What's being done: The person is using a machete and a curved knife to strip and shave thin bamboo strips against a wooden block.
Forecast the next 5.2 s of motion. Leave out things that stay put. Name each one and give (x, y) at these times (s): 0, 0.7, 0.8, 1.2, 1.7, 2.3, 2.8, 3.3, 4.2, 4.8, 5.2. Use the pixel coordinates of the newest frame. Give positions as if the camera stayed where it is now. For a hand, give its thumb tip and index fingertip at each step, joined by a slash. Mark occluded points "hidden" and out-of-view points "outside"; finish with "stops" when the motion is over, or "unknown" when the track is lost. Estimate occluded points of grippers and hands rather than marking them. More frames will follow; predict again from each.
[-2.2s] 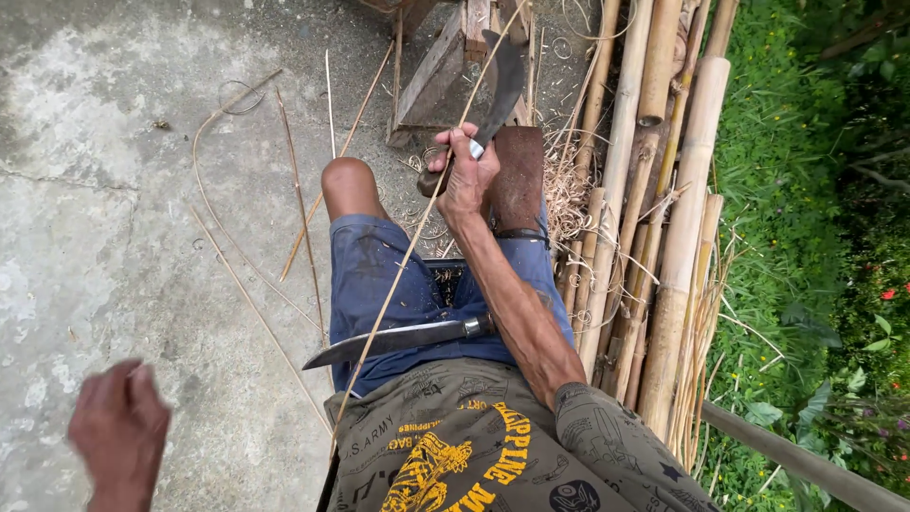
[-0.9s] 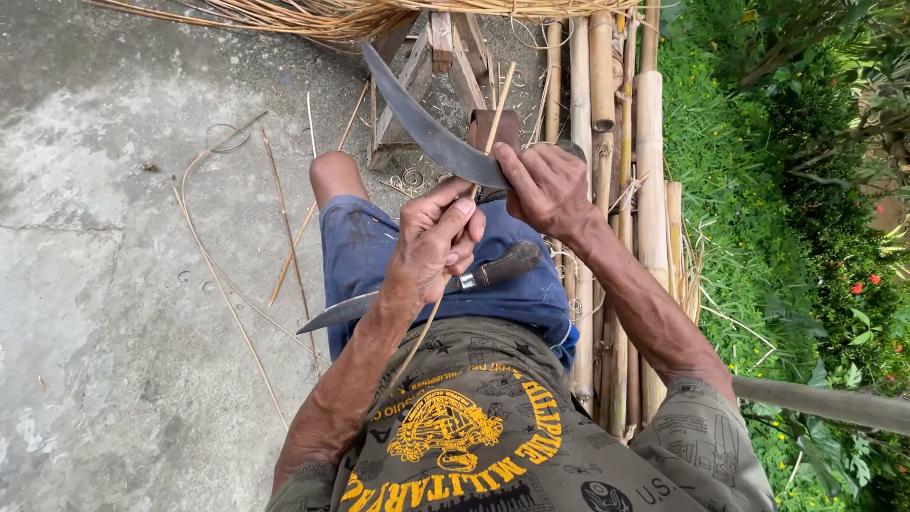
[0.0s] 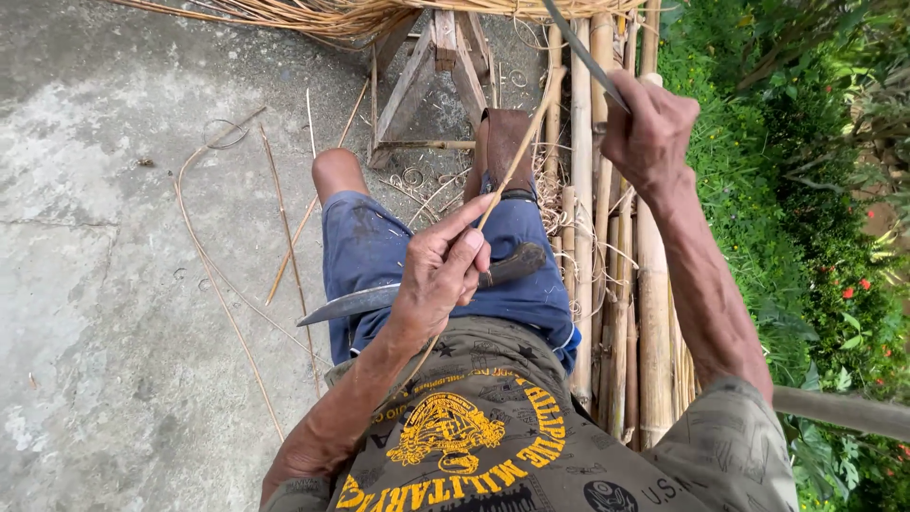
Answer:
curved knife with dark handle: (597, 74) (498, 163) (565, 87) (529, 131) (513, 174) (481, 180) (568, 133) (608, 95) (566, 114) (515, 170) (488, 191)
long thin bamboo strip: (462, 263) (465, 270) (469, 258) (471, 266) (462, 271) (456, 278) (461, 271) (482, 259) (481, 253) (476, 264) (474, 264)
left hand: (482, 232)/(493, 195) (485, 229)/(496, 197) (487, 239)/(498, 203) (482, 230)/(496, 194) (480, 223)/(490, 190) (475, 227)/(487, 195) (483, 221)/(499, 200) (484, 258)/(494, 240) (490, 237)/(495, 210) (489, 226)/(502, 199) (488, 224)/(505, 208)
right hand: (612, 91)/(603, 77) (549, 175)/(536, 138) (580, 133)/(569, 117) (562, 152)/(552, 142) (529, 190)/(521, 152) (505, 217)/(503, 167) (547, 156)/(538, 156) (579, 85)/(572, 108) (582, 132)/(578, 132) (547, 173)/(545, 169) (524, 206)/(524, 171)

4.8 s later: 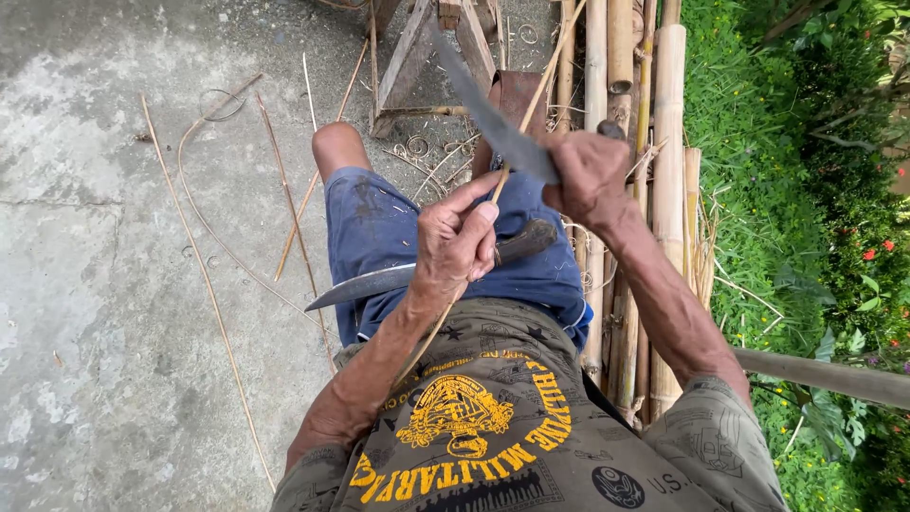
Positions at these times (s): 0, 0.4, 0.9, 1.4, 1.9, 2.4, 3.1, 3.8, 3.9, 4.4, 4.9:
curved knife with dark handle: (518, 148) (489, 171) (553, 107) (569, 69) (554, 98) (494, 167) (522, 134) (495, 153) (490, 163) (486, 156) (537, 124)
long thin bamboo strip: (476, 249) (474, 249) (481, 238) (478, 230) (469, 227) (476, 220) (476, 221) (472, 226) (471, 228) (473, 229) (488, 208)
left hand: (490, 210)/(503, 181) (489, 207)/(507, 189) (508, 196)/(520, 180) (482, 228)/(490, 232) (474, 226)/(481, 233) (479, 224)/(479, 226) (479, 222)/(473, 230) (474, 232)/(472, 232) (473, 234)/(473, 234) (476, 236)/(476, 230) (490, 206)/(490, 209)
right hand: (552, 151)/(549, 147) (527, 186)/(527, 149) (528, 131)/(522, 152) (568, 96)/(545, 104) (578, 120)/(584, 127) (554, 159)/(554, 167) (554, 154)/(547, 142) (514, 176)/(500, 137) (519, 178)/(497, 141) (534, 161)/(504, 128) (528, 145)/(520, 155)

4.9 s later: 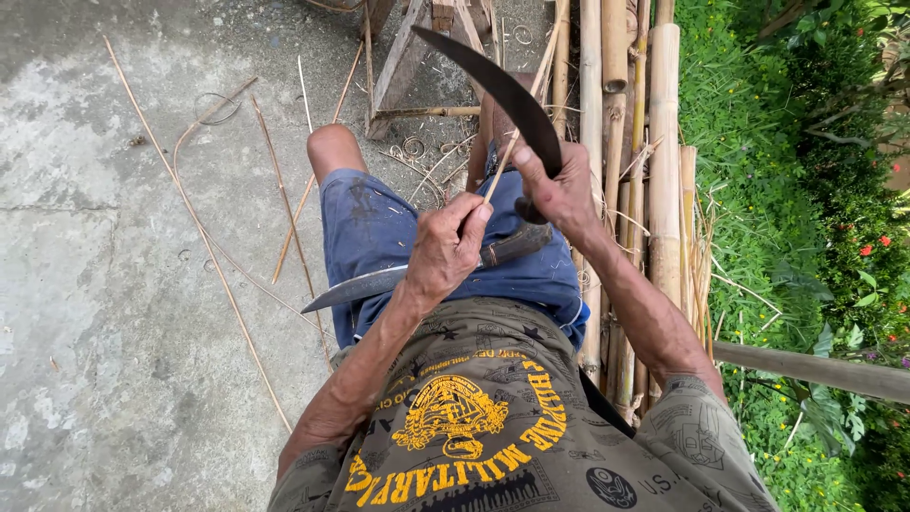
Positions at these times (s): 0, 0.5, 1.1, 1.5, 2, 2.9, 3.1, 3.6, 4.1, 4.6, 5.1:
curved knife with dark handle: (532, 121) (586, 59) (468, 169) (479, 158) (464, 161) (468, 135) (564, 60) (575, 47) (533, 75) (471, 143) (469, 160)
long thin bamboo strip: (483, 206) (475, 240) (468, 201) (473, 201) (465, 198) (459, 212) (462, 208) (472, 222) (488, 183) (477, 181) (477, 193)
left hand: (486, 205)/(486, 208) (470, 247)/(478, 245) (472, 196)/(475, 196) (473, 201)/(480, 199) (466, 198)/(478, 208) (459, 215)/(472, 223) (464, 212)/(474, 218) (472, 227)/(477, 227) (488, 191)/(497, 166) (474, 184)/(485, 159) (483, 192)/(492, 183)
right hand: (523, 142)/(515, 152) (558, 60)/(554, 86) (516, 171)/(506, 157) (512, 180)/(505, 154) (504, 153)/(505, 152) (505, 144)/(492, 111) (548, 97)/(539, 76) (533, 62)/(539, 94) (525, 102)/(507, 121) (520, 155)/(509, 131) (517, 166)/(511, 155)

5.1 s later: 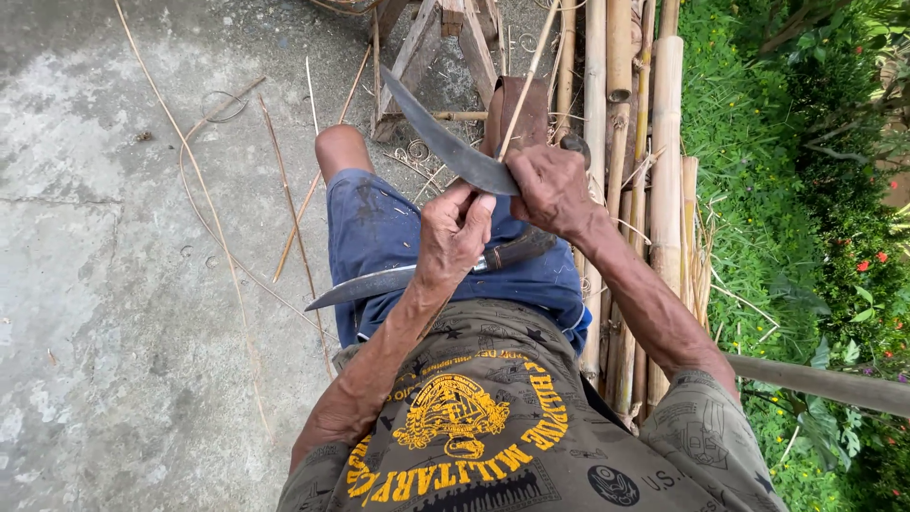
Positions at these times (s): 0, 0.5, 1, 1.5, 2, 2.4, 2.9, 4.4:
curved knife with dark handle: (476, 166) (492, 165) (471, 187) (482, 184) (516, 162) (528, 136) (481, 191) (566, 101)
long thin bamboo strip: (483, 199) (486, 207) (484, 218) (490, 216) (495, 213) (498, 224) (484, 218) (495, 215)
left hand: (490, 198)/(498, 190) (488, 214)/(496, 187) (490, 216)/(494, 218) (496, 217)/(502, 220) (499, 223)/(512, 202) (498, 231)/(507, 201) (491, 215)/(491, 225) (495, 223)/(503, 203)
right hand: (523, 174)/(517, 163) (533, 171)/(529, 158) (523, 219)/(506, 165) (515, 189)/(518, 149) (561, 176)/(551, 154) (576, 154)/(568, 153) (540, 214)/(528, 177) (523, 119)/(526, 149)

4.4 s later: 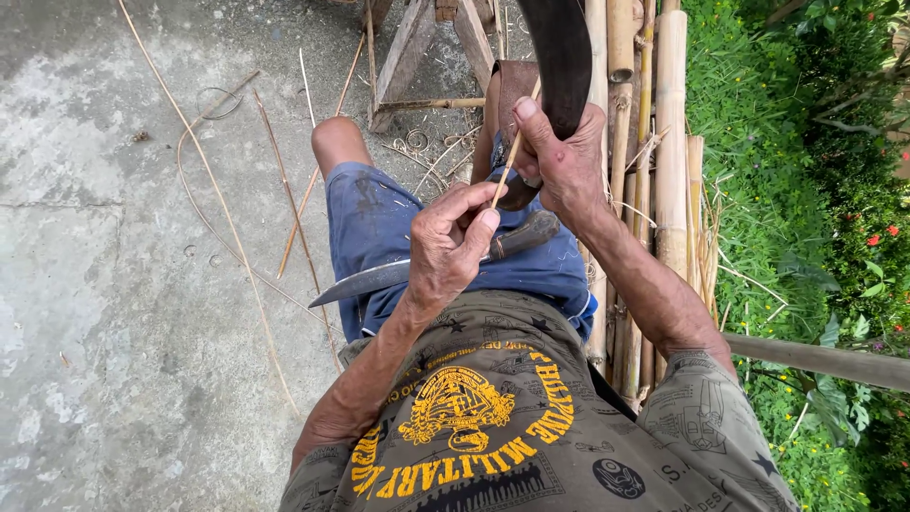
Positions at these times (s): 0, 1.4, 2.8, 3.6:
curved knife with dark handle: (564, 82) (480, 163) (583, 101) (467, 163)
long thin bamboo strip: (493, 206) (482, 207) (489, 230) (467, 232)
left hand: (495, 214)/(502, 193) (483, 218)/(489, 200) (481, 217)/(491, 203) (484, 185)/(491, 173)
right hand: (520, 104)/(524, 136) (531, 166)/(531, 152) (540, 123)/(540, 149) (505, 183)/(500, 165)

